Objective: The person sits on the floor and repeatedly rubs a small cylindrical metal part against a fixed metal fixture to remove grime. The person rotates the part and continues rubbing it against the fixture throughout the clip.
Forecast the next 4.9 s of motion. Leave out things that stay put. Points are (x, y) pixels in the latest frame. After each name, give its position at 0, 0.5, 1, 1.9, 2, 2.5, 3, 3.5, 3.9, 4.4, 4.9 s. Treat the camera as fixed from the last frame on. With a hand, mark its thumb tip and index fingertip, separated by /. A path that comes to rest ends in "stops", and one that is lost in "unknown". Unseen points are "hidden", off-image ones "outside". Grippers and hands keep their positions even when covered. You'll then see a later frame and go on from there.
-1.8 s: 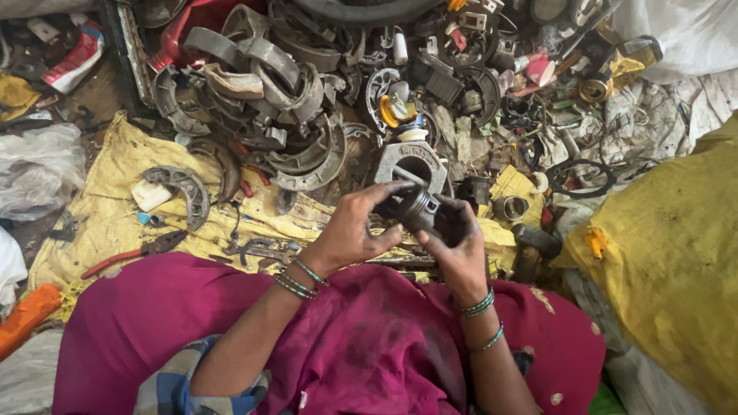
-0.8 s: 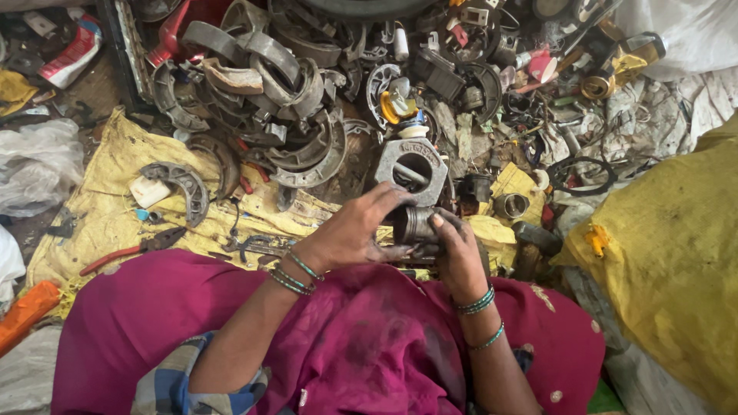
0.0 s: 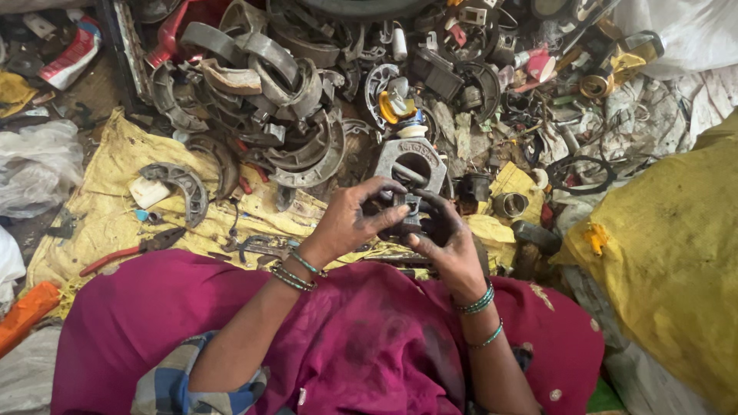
small grimy metal piston: hidden hidden hidden hidden hidden hidden hidden (399, 214) (377, 207) (385, 192) (385, 200)
bunch of thin dark piston rings: hidden hidden hidden hidden hidden (375, 203) (347, 195) (347, 185) (350, 190) hidden hidden
left hand: (406, 213)/(403, 194) (415, 242)/(408, 187) (414, 244)/(409, 195) (408, 232)/(409, 195) (408, 228)/(410, 191) (401, 223)/(396, 189) (364, 199)/(367, 183) (366, 189)/(364, 173) (373, 192)/(372, 184) (384, 212)/(375, 170) (374, 224)/(374, 177)
right hand: (409, 239)/(419, 194) (429, 223)/(423, 200) (431, 221)/(422, 208) (427, 217)/(414, 211) (427, 215)/(415, 213) (452, 202)/(434, 213) (445, 227)/(464, 224) (388, 240)/(401, 196) (378, 225)/(387, 172) (396, 206)/(397, 174) (393, 219)/(400, 188)

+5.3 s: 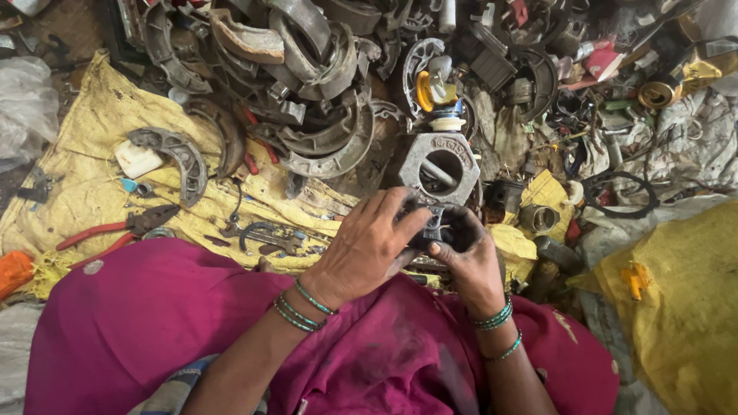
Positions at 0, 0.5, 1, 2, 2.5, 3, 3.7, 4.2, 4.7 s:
small grimy metal piston: (430, 225) (432, 220) (430, 225) (431, 234) (432, 238) (431, 243) (429, 240) (438, 246) (432, 244)
left hand: (411, 250)/(426, 207) (415, 246)/(427, 221) (405, 240)/(426, 212) (423, 255)/(436, 203) (431, 260)/(429, 221) (427, 244)/(423, 226) (431, 241)/(420, 222) (428, 251)/(429, 228) (424, 255)/(411, 243)
right hand: (427, 248)/(439, 209) (433, 241)/(444, 209) (429, 248)/(444, 215) (459, 228)/(434, 224) (461, 225)/(430, 223) (461, 224)/(429, 229) (461, 226)/(428, 230) (464, 218)/(428, 221) (456, 226)/(433, 227)

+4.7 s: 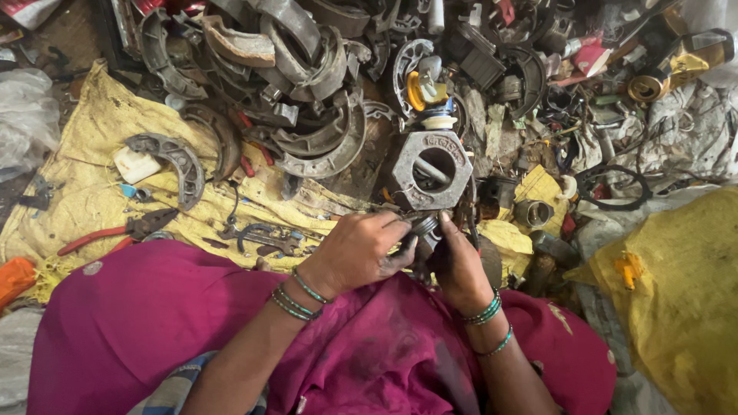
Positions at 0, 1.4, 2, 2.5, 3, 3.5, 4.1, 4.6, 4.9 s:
small grimy metal piston: (424, 236) (423, 236) (415, 232) (413, 234) (422, 229) (421, 228) (431, 214) (427, 215) (423, 216)
left hand: (415, 246)/(403, 235) (424, 263)/(424, 210) (401, 259)/(404, 212) (402, 260)/(409, 213) (405, 250)/(416, 204) (390, 239)/(411, 207) (417, 235)/(414, 204) (413, 227)/(411, 195) (413, 233)/(408, 195)
right hand: (448, 220)/(426, 221) (457, 215)/(419, 222) (428, 223)/(410, 220) (426, 224)/(409, 225) (444, 221)/(432, 206) (424, 227)/(423, 211) (441, 228)/(440, 198) (415, 241)/(442, 203) (401, 245)/(427, 199)

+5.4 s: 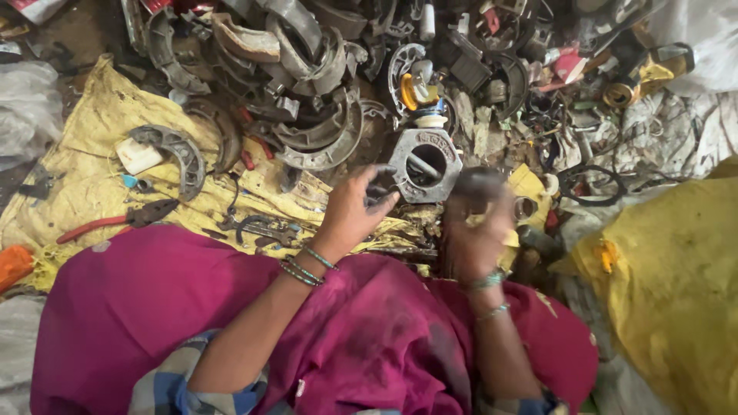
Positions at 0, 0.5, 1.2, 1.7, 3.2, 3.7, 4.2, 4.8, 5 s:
small grimy metal piston: hidden (424, 199) (436, 196) (428, 216) (420, 225) (419, 227) stops
left hand: (397, 195)/(388, 173) (396, 191)/(389, 169) (394, 187)/(387, 167) (418, 237)/(432, 190) (417, 248)/(424, 202) (416, 248)/(428, 207) (412, 252)/(433, 212) stops
right hand: (452, 197)/(481, 169) (418, 218)/(443, 179) (419, 206)/(449, 177) (464, 196)/(424, 197) (445, 197)/(414, 201) (443, 195)/(414, 203) (441, 193)/(414, 208) stops

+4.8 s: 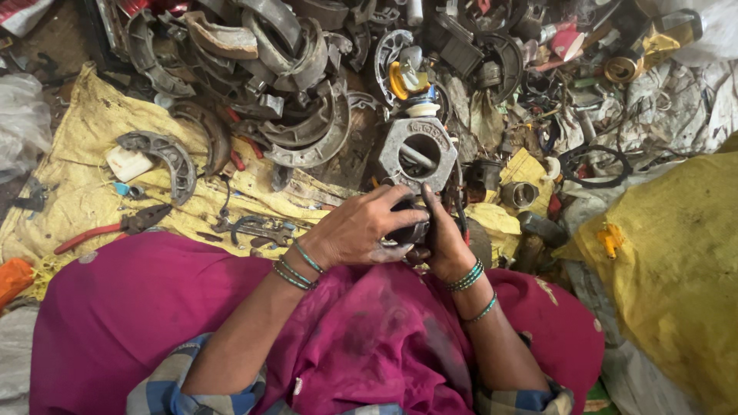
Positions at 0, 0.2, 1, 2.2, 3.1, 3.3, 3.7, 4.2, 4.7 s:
small grimy metal piston: (408, 222) (407, 223) (410, 212) (411, 211) (412, 200) (411, 199) (417, 195) (415, 198) (422, 190)
left hand: (408, 251)/(427, 213) (409, 250)/(425, 213) (411, 233)/(409, 182) (409, 232)/(416, 183) (390, 226)/(408, 184) (390, 226)/(409, 186) (395, 217)/(404, 189) (384, 208)/(409, 180) (392, 203)/(394, 198)
right hand: (430, 187)/(402, 204) (430, 187)/(405, 200) (431, 194)/(410, 193) (432, 193)/(414, 191) (412, 206)/(409, 180) (411, 205)/(410, 180) (420, 202)/(417, 175) (410, 210)/(412, 178) (422, 203)/(427, 172)

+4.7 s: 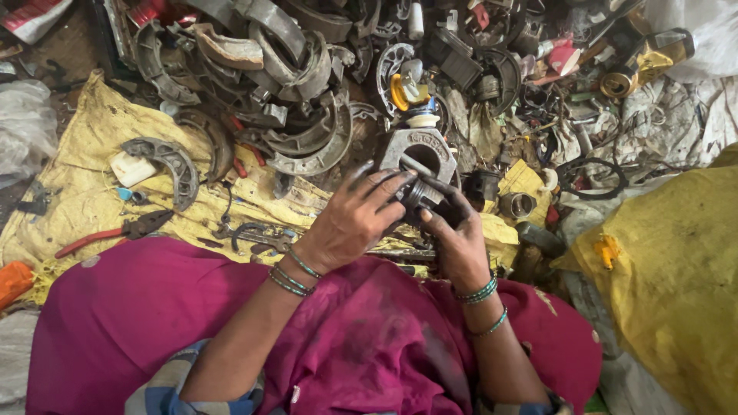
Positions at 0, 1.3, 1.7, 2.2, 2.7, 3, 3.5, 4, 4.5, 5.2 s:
small grimy metal piston: (423, 201) (417, 212) (420, 213) (419, 216) (414, 222) (416, 216) (413, 228) (409, 229) (418, 212) (409, 210)
left hand: (393, 213)/(395, 208) (404, 239)/(412, 189) (406, 233)/(411, 191) (405, 243)/(413, 192) (400, 251)/(415, 195) (401, 249)/(417, 190) (400, 255)/(411, 205) (399, 254)/(411, 215) (406, 246)/(407, 198) (406, 228)/(397, 186)
right hand: (423, 213)/(428, 183) (413, 232)/(417, 193) (410, 237)/(421, 193) (420, 232)/(428, 196) (424, 225)/(430, 203) (435, 215)/(430, 191) (427, 246)/(416, 195) (423, 249)/(410, 201) (431, 238)/(429, 188) (407, 239)/(422, 188)

